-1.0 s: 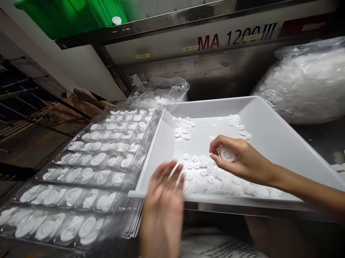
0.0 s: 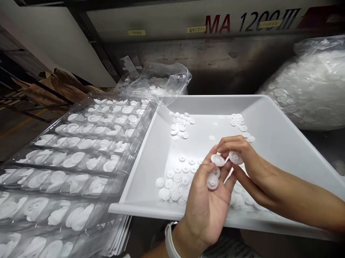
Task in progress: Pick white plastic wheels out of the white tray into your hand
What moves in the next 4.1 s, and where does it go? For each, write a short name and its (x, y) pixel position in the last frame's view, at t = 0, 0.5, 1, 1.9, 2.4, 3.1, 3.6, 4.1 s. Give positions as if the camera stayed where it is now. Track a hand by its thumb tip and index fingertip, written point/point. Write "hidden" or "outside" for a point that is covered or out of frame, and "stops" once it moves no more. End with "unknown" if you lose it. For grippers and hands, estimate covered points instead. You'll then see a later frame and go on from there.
bunch of white plastic wheels: (220, 167) (216, 167) (213, 167) (210, 162) (211, 166) (213, 165) (213, 166) (207, 163)
left hand: (215, 159)/(218, 152) (213, 157)/(215, 145) (209, 157)/(208, 144) (198, 158)/(202, 146) (194, 158)/(200, 145) (201, 159)/(203, 145) (194, 158)/(204, 143) (187, 157)/(197, 141)
right hand: (237, 174)/(216, 155) (227, 168)/(219, 141) (223, 164)/(218, 142) (229, 194)/(211, 182) unknown

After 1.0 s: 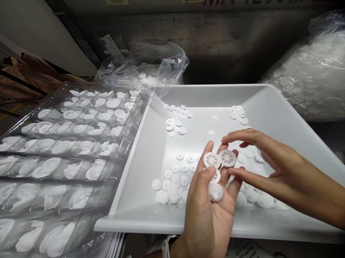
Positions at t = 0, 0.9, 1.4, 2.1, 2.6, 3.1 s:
bunch of white plastic wheels: (217, 171) (214, 164) (215, 169) (218, 170) (218, 170) (212, 167)
left hand: (213, 160)/(210, 143) (200, 160)/(203, 145) (196, 161)/(201, 143) (203, 162)/(205, 144) (196, 161)/(206, 142) (187, 161)/(198, 140)
right hand: (232, 169)/(225, 143) (239, 205)/(219, 192) unknown

